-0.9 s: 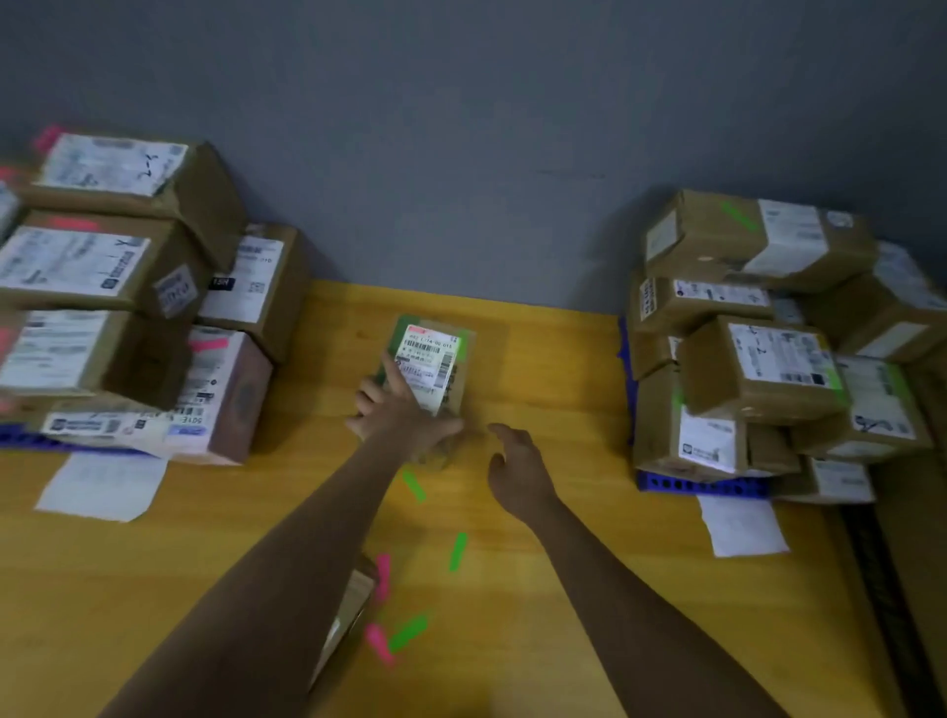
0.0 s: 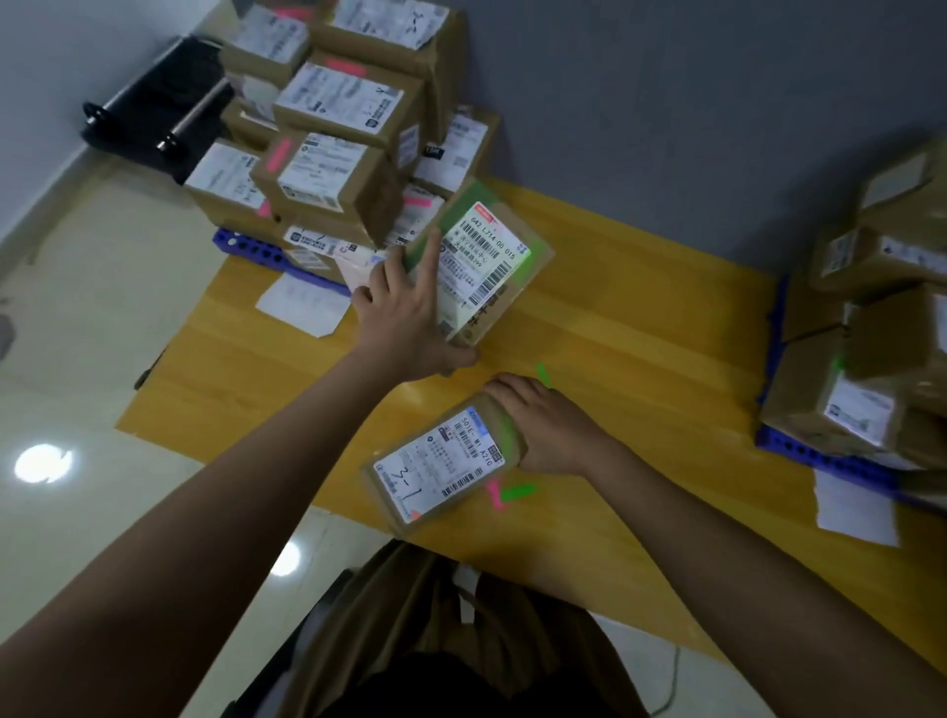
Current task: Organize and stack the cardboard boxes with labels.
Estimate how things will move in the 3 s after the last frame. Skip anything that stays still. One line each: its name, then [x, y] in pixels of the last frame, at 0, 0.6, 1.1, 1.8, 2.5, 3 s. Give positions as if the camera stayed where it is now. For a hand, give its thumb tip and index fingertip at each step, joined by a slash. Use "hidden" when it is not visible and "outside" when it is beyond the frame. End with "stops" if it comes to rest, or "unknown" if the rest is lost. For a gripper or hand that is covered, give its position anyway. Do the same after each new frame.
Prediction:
cardboard box with green tape and white label: [476, 269] [837, 265] outside [894, 223] outside outside
brown cardboard box with handwritten white and blue label: [442, 463] [906, 437] outside outside outside outside
left hand: [479, 353]/[429, 227] [793, 362]/[810, 201] [939, 358]/outside [863, 321]/[869, 164] outside outside
right hand: [493, 463]/[484, 380] [891, 525]/outside outside outside outside outside

